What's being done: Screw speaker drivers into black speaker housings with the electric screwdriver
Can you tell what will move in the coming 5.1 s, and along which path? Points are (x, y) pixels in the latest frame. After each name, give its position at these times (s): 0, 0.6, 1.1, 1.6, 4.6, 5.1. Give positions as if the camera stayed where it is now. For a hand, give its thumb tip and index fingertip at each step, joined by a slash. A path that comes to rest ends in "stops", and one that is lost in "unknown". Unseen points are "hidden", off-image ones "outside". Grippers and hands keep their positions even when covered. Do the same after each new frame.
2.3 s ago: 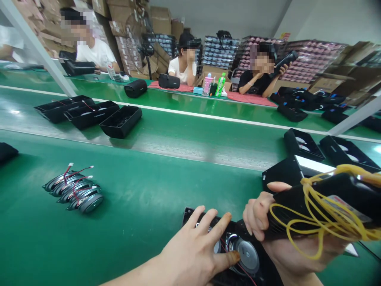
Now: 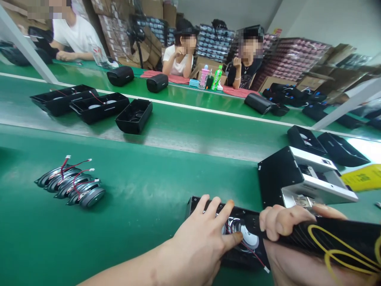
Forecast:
black electric screwdriver with yellow cord: (327, 241) (322, 238) (319, 235) (317, 224) outside outside
right hand: (377, 260)/(313, 211) outside/(346, 208) outside/(317, 220) outside/(312, 197) outside unknown

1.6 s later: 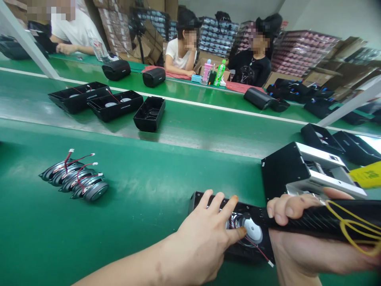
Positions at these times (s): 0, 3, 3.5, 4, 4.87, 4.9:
black electric screwdriver with yellow cord: (326, 219) outside outside outside (297, 170) (295, 170)

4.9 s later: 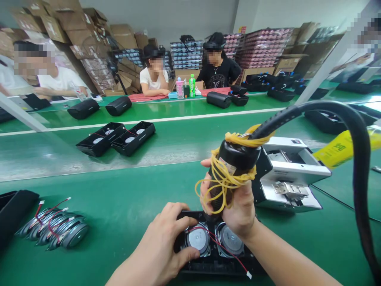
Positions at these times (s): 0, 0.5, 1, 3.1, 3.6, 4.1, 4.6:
black electric screwdriver with yellow cord: (228, 173) (221, 177) (212, 187) outside outside (288, 169) (199, 177)
right hand: (245, 175)/(205, 164) (235, 188)/(200, 170) (228, 199)/(198, 201) outside/(377, 136) unknown

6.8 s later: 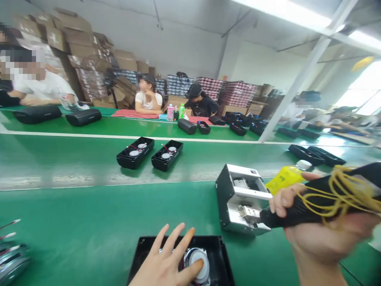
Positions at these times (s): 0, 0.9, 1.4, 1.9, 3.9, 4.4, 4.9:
black electric screwdriver with yellow cord: (321, 200) (325, 209) (296, 251) (278, 251) hidden hidden (316, 195)
black speaker housing with two drivers: (182, 264) (182, 264) (185, 265) (186, 267) (188, 269) (190, 265) (187, 263)
left hand: (187, 262)/(200, 255) (194, 272)/(206, 267) (191, 280)/(192, 283) (191, 279)/(202, 265) outside/(201, 264) outside/(199, 266) outside/(198, 264)
right hand: outside/(303, 178) outside/(303, 184) (323, 244)/(288, 213) (322, 265)/(262, 217) unknown

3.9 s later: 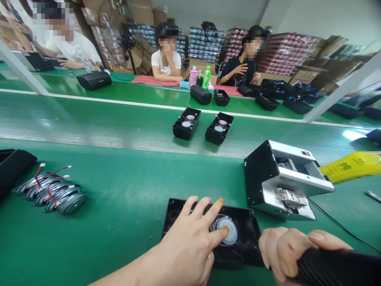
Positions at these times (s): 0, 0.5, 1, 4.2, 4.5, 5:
black speaker housing with two drivers: (213, 232) (214, 229) (209, 226) (210, 228) (215, 224) (215, 221)
left hand: (216, 253)/(227, 232) (206, 249)/(223, 232) (190, 244)/(221, 229) (187, 247)/(219, 229) (203, 242)/(222, 225) (213, 233)/(226, 240)

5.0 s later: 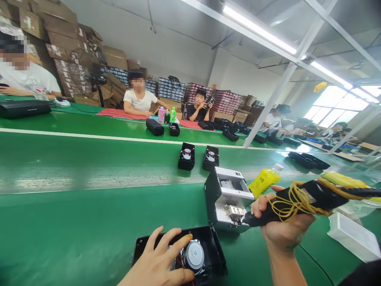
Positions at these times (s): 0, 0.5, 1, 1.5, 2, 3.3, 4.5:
black electric screwdriver with yellow cord: (295, 203) (285, 191) (290, 208) (253, 239) (227, 237) hidden (305, 207)
black speaker housing with two drivers: (180, 256) (181, 257) (181, 259) (180, 260) (178, 264) (178, 264) (182, 261)
left hand: (179, 271)/(191, 274) (179, 262)/(180, 265) (177, 281)/(184, 271) outside/(175, 262) outside/(175, 265) outside/(177, 263) (148, 268)/(159, 237)
right hand: (326, 215)/(274, 191) (313, 202)/(266, 184) (336, 220)/(275, 187) (278, 225)/(256, 202) (256, 242)/(214, 212) unknown

